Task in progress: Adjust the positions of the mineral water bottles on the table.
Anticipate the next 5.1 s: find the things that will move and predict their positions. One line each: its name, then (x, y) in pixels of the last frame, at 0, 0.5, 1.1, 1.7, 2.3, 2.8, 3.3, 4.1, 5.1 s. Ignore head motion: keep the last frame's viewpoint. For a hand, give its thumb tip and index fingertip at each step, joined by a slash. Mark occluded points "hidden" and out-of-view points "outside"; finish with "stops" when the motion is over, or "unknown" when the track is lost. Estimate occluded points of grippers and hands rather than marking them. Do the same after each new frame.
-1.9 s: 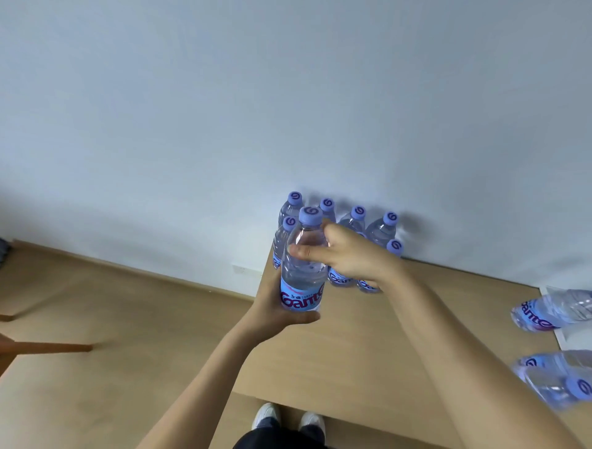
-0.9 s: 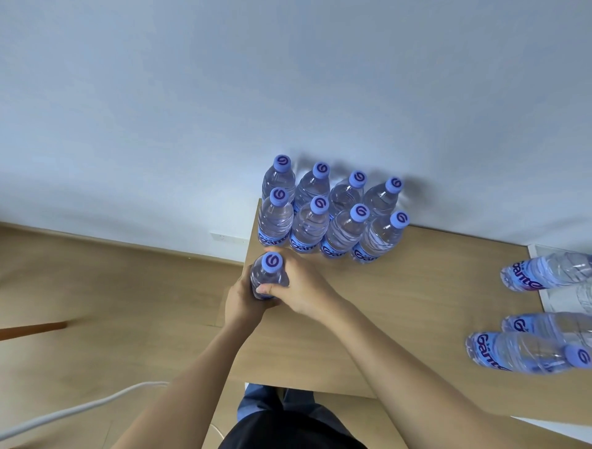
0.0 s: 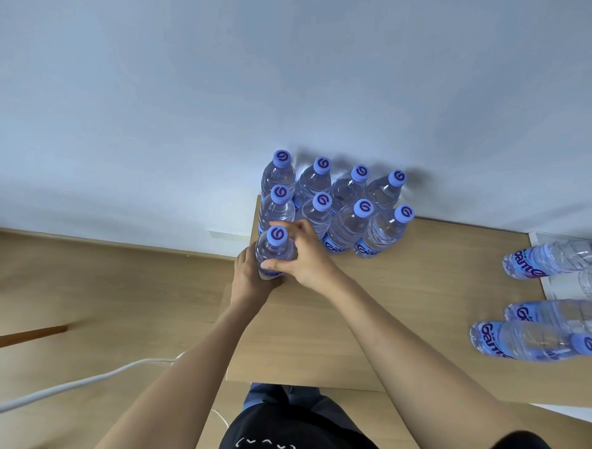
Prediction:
clear water bottle with blue label: (527, 341) (527, 341) (527, 341) (534, 343) outside outside outside outside outside
left hand: (287, 279)/(263, 244) (317, 319)/(301, 292) (482, 361)/(470, 322) (528, 365)/(508, 324) (591, 342)/(563, 289) outside outside outside outside
right hand: (261, 265)/(271, 224) (345, 284)/(363, 254) (549, 317)/(560, 291) (543, 356)/(540, 329) outside outside outside unknown

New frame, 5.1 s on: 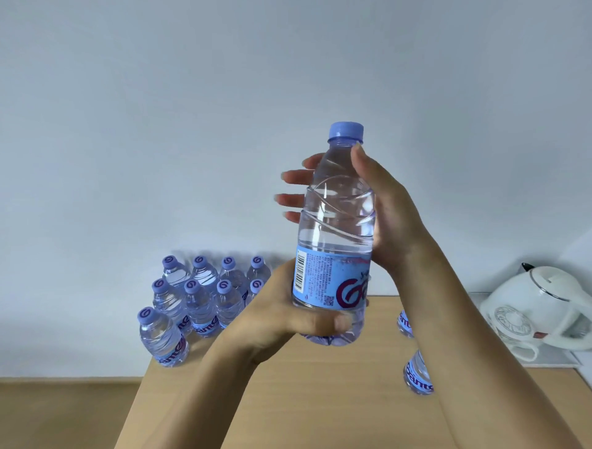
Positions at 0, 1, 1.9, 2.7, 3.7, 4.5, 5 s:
clear water bottle with blue label: (335, 236) (338, 236) (317, 241) (224, 297) (198, 372) (200, 338) (194, 334)
left hand: (358, 314)/(353, 289) (354, 318)/(358, 267) (338, 310)/(331, 276) (235, 346)/(226, 317) (213, 398)/(196, 370) (210, 361)/(191, 357) (216, 365)/(192, 361)
right hand: (339, 152)/(306, 170) (334, 160)/(312, 171) (308, 174)/(301, 183) (212, 259)/(212, 263) (177, 372)/(181, 347) (179, 337)/(193, 315) (180, 343)/(200, 309)

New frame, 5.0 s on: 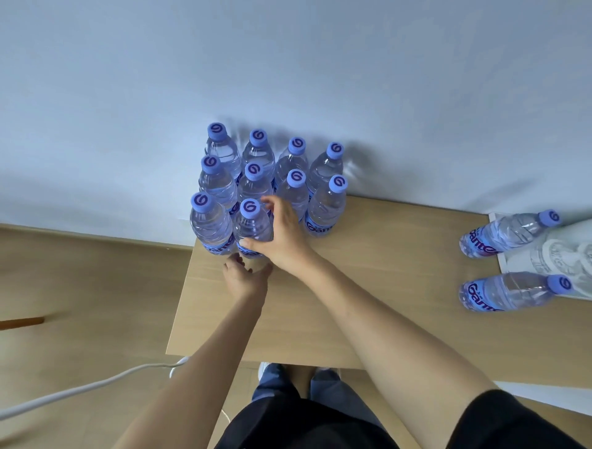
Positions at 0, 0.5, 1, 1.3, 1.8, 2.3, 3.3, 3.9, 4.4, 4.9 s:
clear water bottle with blue label: (512, 291) (512, 291) (512, 291) (512, 291) (527, 297) outside outside outside outside outside
left hand: (273, 262)/(244, 253) (361, 286)/(346, 266) (501, 316)/(485, 288) (518, 314)/(496, 288) (505, 319)/(484, 285) (591, 318)/(567, 255) outside outside outside outside
right hand: (244, 240)/(263, 203) (366, 251)/(386, 221) (547, 268)/(562, 243) (541, 285)/(550, 259) (526, 284)/(526, 279) outside outside outside outside outside

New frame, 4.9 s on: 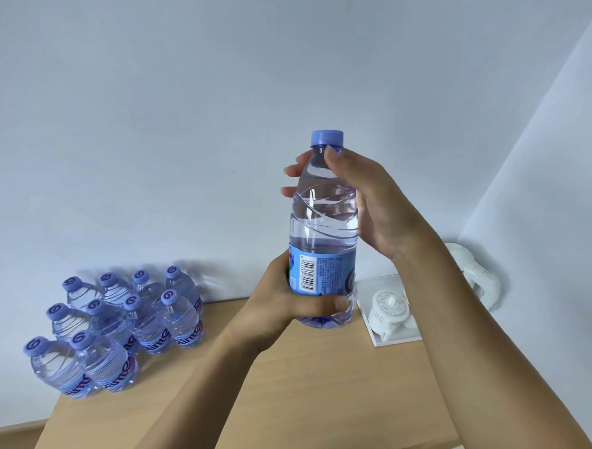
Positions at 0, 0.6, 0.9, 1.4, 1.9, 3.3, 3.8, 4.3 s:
clear water bottle with blue label: (324, 231) (331, 234) (328, 233) (320, 240) (276, 263) (248, 291) (204, 315) (151, 350)
left hand: (348, 300)/(342, 278) (357, 308)/(346, 264) (349, 307)/(341, 273) (342, 307)/(341, 275) (303, 322)/(293, 295) (275, 347)/(266, 316) (232, 367)/(216, 342) (177, 396)/(162, 379)
right hand: (317, 156)/(302, 167) (313, 170)/(320, 181) (312, 162)/(313, 175) (305, 182)/(303, 185) (252, 212)/(256, 218) (222, 245)/(226, 250) (173, 271)/(183, 275) (116, 320)/(120, 324)

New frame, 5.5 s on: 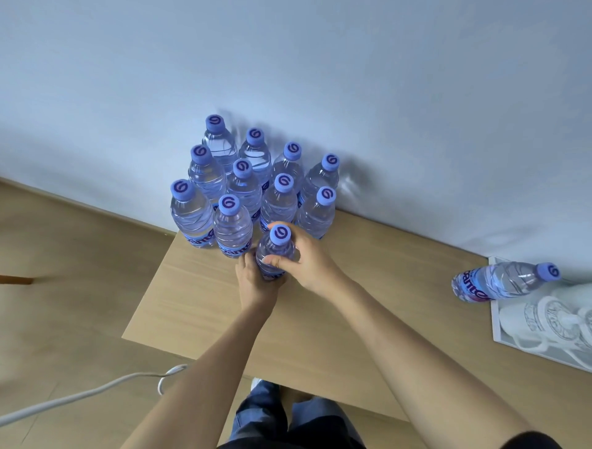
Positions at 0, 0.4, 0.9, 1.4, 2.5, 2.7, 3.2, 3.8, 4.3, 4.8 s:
clear water bottle with blue label: (275, 253) (272, 240) stops
clear water bottle with blue label: (503, 281) (503, 281) (503, 281) (503, 281) (503, 281) (505, 282) (525, 261) outside outside outside
left hand: (286, 276)/(261, 251) (280, 262)/(258, 254) (282, 266)/(257, 255) (317, 291)/(298, 277) (508, 300)/(486, 267) (500, 300)/(480, 268) (537, 300)/(514, 255) outside outside outside
right hand: (263, 257)/(268, 228) (262, 245)/(271, 216) (261, 245)/(275, 206) (319, 255)/(339, 228) (528, 270)/(533, 251) (505, 277)/(510, 258) (543, 240)/(544, 248) outside outside outside

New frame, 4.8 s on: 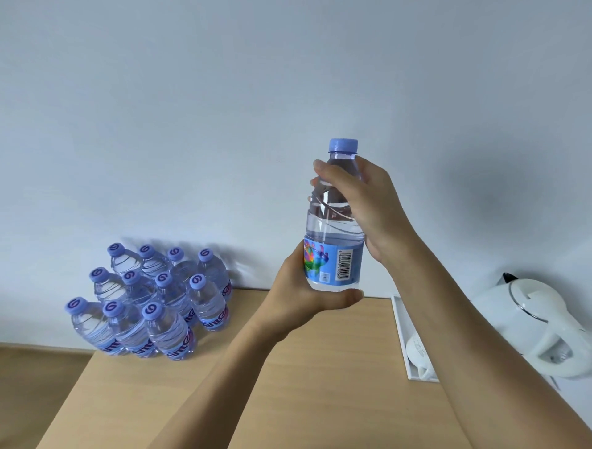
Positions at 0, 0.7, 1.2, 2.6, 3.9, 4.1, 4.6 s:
clear water bottle with blue label: (336, 222) (341, 223) (342, 229) (328, 246) (217, 362) (215, 369) (213, 364)
left hand: (359, 295)/(342, 256) (361, 293)/(350, 267) (359, 308)/(366, 272) (346, 318)/(344, 292) (232, 405)/(218, 364) (230, 410)/(211, 365) (228, 393)/(209, 358)
right hand: (316, 167)/(322, 177) (329, 156)/(330, 171) (339, 157)/(313, 161) (314, 183)/(312, 191) (189, 358)/(197, 351) (190, 368)/(200, 360) (189, 365)/(197, 343)

